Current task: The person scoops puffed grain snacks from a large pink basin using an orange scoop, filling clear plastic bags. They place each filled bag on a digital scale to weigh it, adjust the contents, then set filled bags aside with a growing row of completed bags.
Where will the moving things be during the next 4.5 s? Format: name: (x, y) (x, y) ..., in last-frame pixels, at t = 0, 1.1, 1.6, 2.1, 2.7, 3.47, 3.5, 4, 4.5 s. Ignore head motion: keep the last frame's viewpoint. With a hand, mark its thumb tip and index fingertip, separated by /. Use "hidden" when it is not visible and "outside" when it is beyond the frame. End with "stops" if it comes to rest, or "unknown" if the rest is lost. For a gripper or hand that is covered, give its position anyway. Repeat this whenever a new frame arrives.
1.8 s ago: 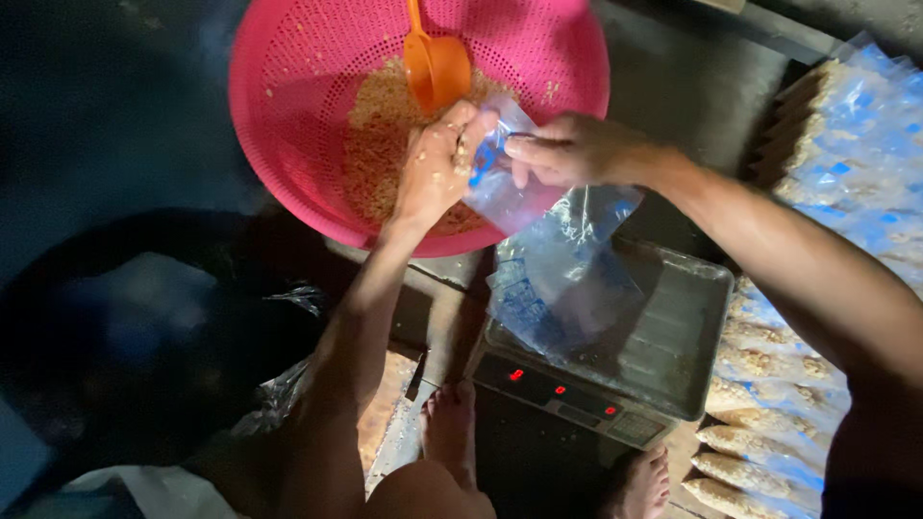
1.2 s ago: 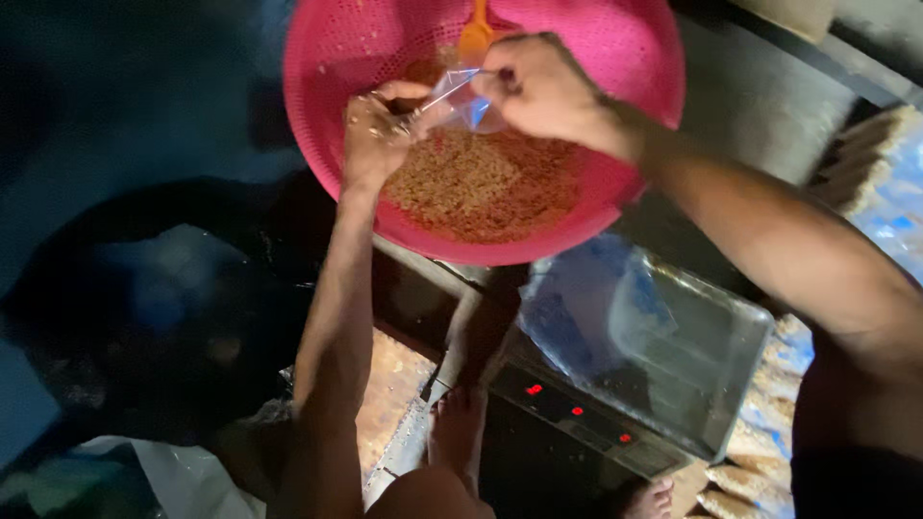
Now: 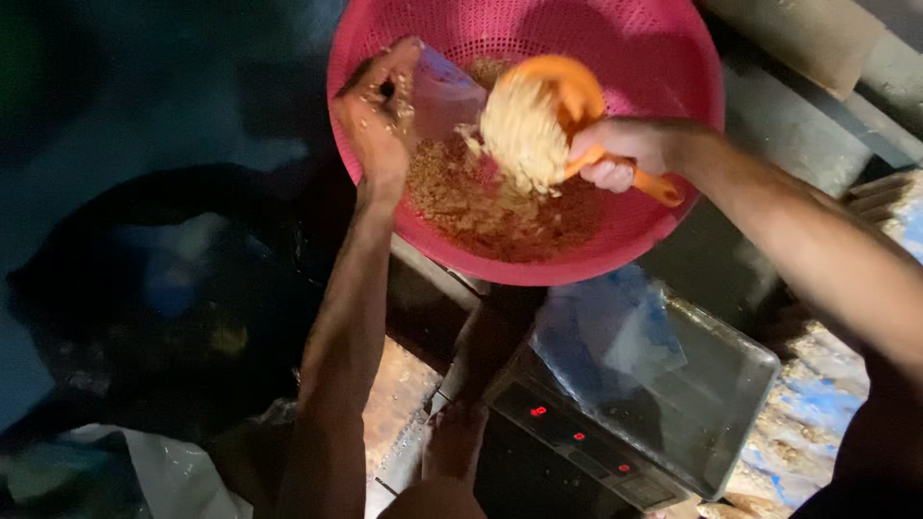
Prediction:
orange plastic scoop: (555, 115) (547, 62) (587, 48) (516, 76) stops
clear plastic bag with blue print: (447, 95) (510, 138) (506, 117) (514, 149) (530, 144) (700, 374) (697, 392) (656, 451) (658, 424)
left hand: (419, 57)/(427, 37) (486, 84)/(482, 80) (472, 98)/(474, 97) (490, 103)/(487, 102) (498, 113)/(485, 119) (468, 150)/(458, 137) (466, 151)/(456, 136) (450, 167)/(441, 141) (572, 276)/(590, 225)
right hand: (558, 161)/(579, 169) (553, 100)/(572, 56) (573, 129)/(574, 104) (570, 154)/(553, 148) (555, 136)/(550, 122) (793, 398)/(770, 371) (780, 412)/(758, 381) outside (694, 464)/(700, 453)

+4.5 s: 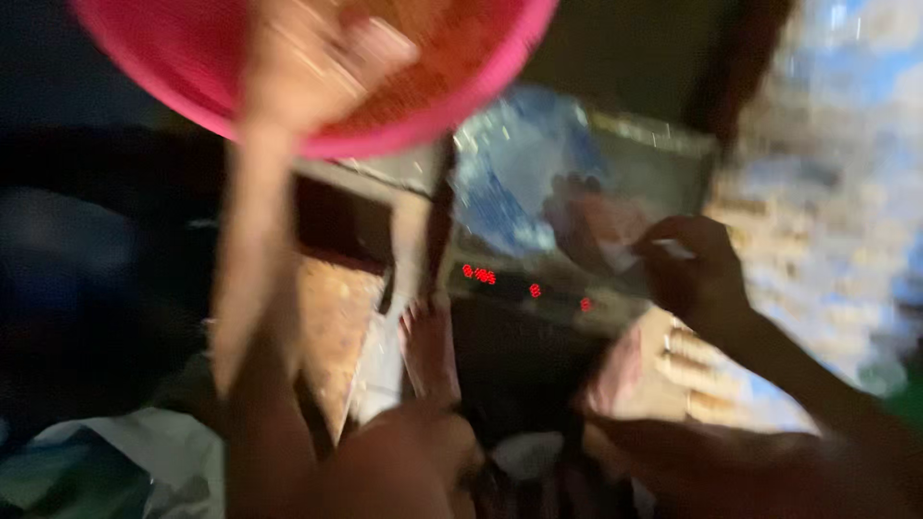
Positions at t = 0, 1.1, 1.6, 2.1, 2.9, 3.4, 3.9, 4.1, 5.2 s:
clear plastic bag with blue print: (598, 231) outside outside outside (775, 409) (749, 468) (749, 468) (749, 468) hidden
left hand: (435, 87)/(425, 8) outside (392, 7)/outside outside unknown
right hand: (636, 255)/(639, 242) outside outside outside outside/(697, 470) (719, 489)/(735, 432) (700, 435)/(706, 380) (739, 435)/(729, 375) (518, 40)/(509, 65)

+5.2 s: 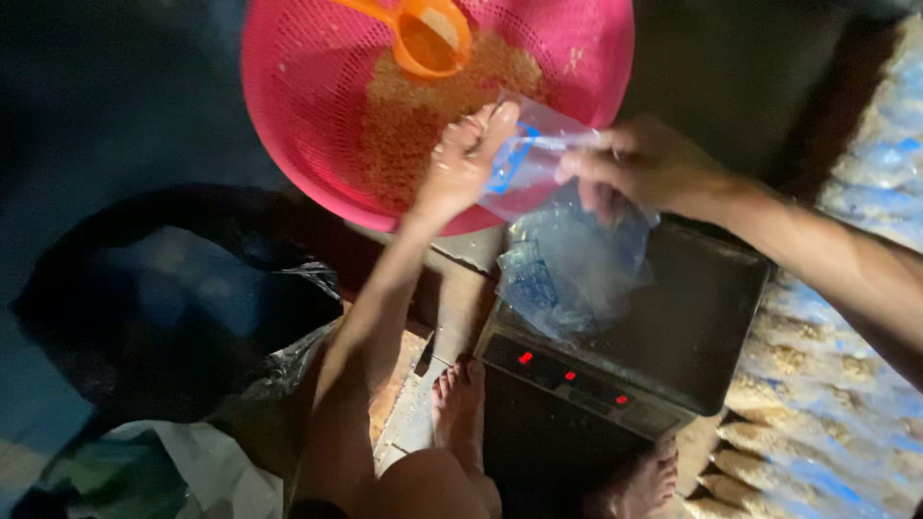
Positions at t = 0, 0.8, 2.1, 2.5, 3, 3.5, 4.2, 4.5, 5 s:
orange plastic scoop: (428, 35) (428, 35) (470, 8) outside outside outside outside (436, 8) (441, 39)
clear plastic bag with blue print: (537, 161) (365, 87) (372, 70) (419, 123) (433, 73) (437, 74) (424, 72) (423, 77) (443, 104)
left hand: (518, 132)/(525, 144) (355, 103)/(345, 94) (346, 42)/(357, 38) (401, 48)/(395, 38) (393, 31)/(398, 38) (400, 34)/(405, 28) (413, 56)/(384, 47) (413, 58)/(409, 53) (411, 80)/(415, 65)
right hand: (571, 168)/(563, 184) (374, 36)/(366, 23) (484, 62)/(480, 78) (464, 21)/(467, 10) (484, 2)/(472, 17) (459, 9)/outside (475, 50)/outside (473, 43)/(449, 24) (529, 96)/(515, 84)

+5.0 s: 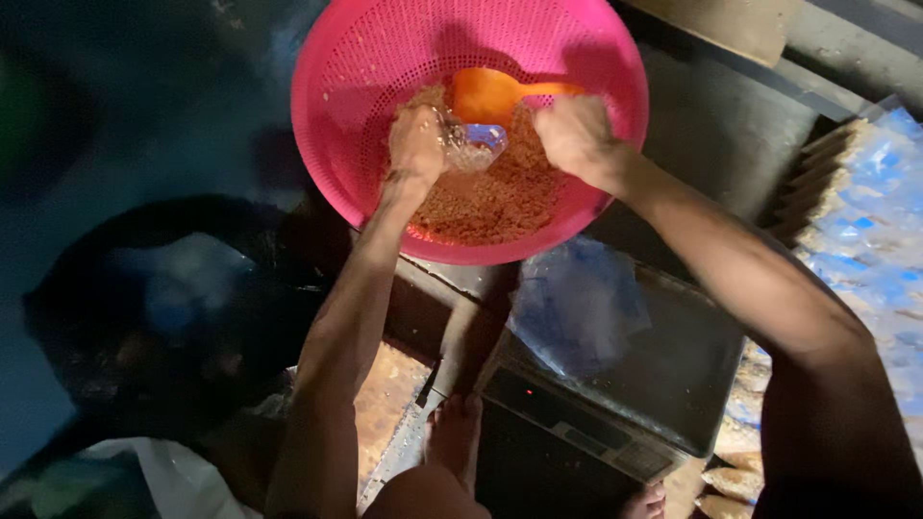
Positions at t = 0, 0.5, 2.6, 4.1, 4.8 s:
clear plastic bag with blue print: (470, 150) (492, 139) (644, 361) (481, 129) (475, 134)
left hand: (444, 125)/(449, 113) (481, 158)/(474, 123) unknown
right hand: (551, 152)/(537, 140) (520, 126)/(496, 117) (698, 398)/(696, 377) (504, 111)/(473, 102) (485, 137)/(488, 118)

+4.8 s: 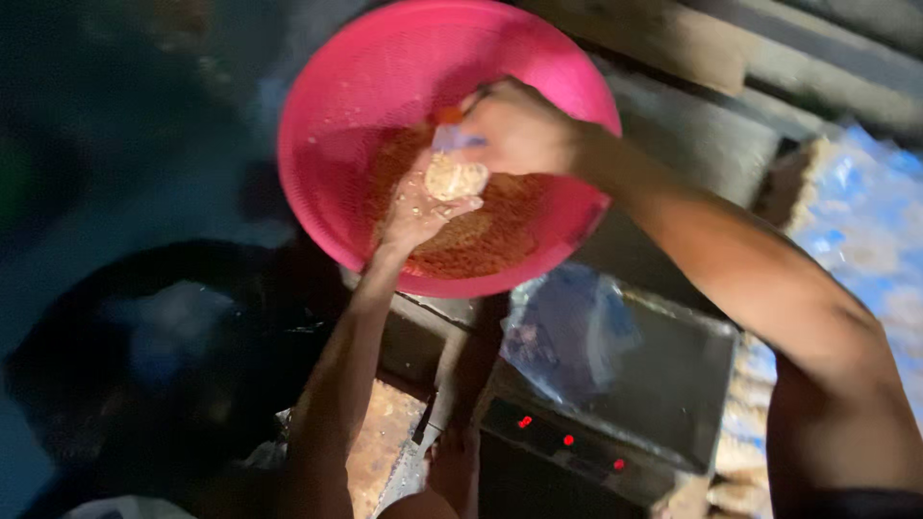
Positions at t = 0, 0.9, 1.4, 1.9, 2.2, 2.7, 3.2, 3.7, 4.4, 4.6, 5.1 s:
orange plastic scoop: (450, 115) (450, 115) (450, 115) (450, 115) (450, 115) (450, 115) (450, 115) (450, 115) (450, 115) (466, 136) (430, 143)
clear plastic bag with blue print: (456, 166) outside outside outside outside outside hidden hidden hidden hidden hidden
clear plastic bag with blue print: hidden hidden hidden hidden hidden hidden (628, 348) (602, 242) (458, 186) (411, 181) (417, 130)
right hand: (466, 168)/(468, 149) outside outside outside (625, 427)/(600, 387) (552, 382)/(533, 352) (622, 285)/(588, 290) (592, 183)/(594, 198) (466, 162)/(472, 158) (470, 111)/(472, 105) (435, 155)/(433, 143)

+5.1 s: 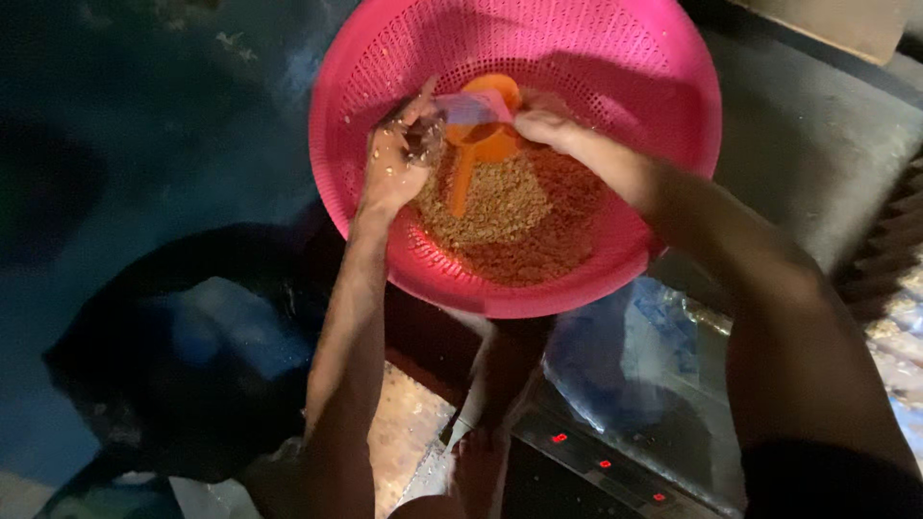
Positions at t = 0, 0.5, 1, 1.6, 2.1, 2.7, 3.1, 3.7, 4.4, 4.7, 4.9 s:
orange plastic scoop: (483, 123) (475, 123) (475, 123) (499, 187) (513, 196) (515, 193) (536, 108) (498, 168) (582, 57) (567, 64) (560, 67)
clear plastic bag with blue print: (469, 110) (466, 109) (444, 106) (468, 118) (450, 135) (438, 151) (443, 133) (434, 116) (496, 164) (505, 159) (510, 155)
left hand: (429, 120)/(433, 86) (419, 104)/(418, 91) (411, 103)/(411, 94) (421, 116)/(428, 78) (406, 110)/(420, 88) (426, 119)/(429, 103) (410, 99)/(414, 83) (401, 96)/(407, 65) (492, 87)/(481, 83) (483, 87)/(480, 89) (489, 106)/(479, 99)
right hand: (489, 131)/(488, 115) (501, 87)/(502, 38) (491, 114)/(502, 57) (509, 196)/(515, 168) (505, 174)/(525, 165) (499, 185)/(513, 168) (511, 142)/(529, 128) (516, 194)/(528, 200) (559, 86)/(561, 73) (563, 97)/(579, 54) (562, 107)/(579, 50)

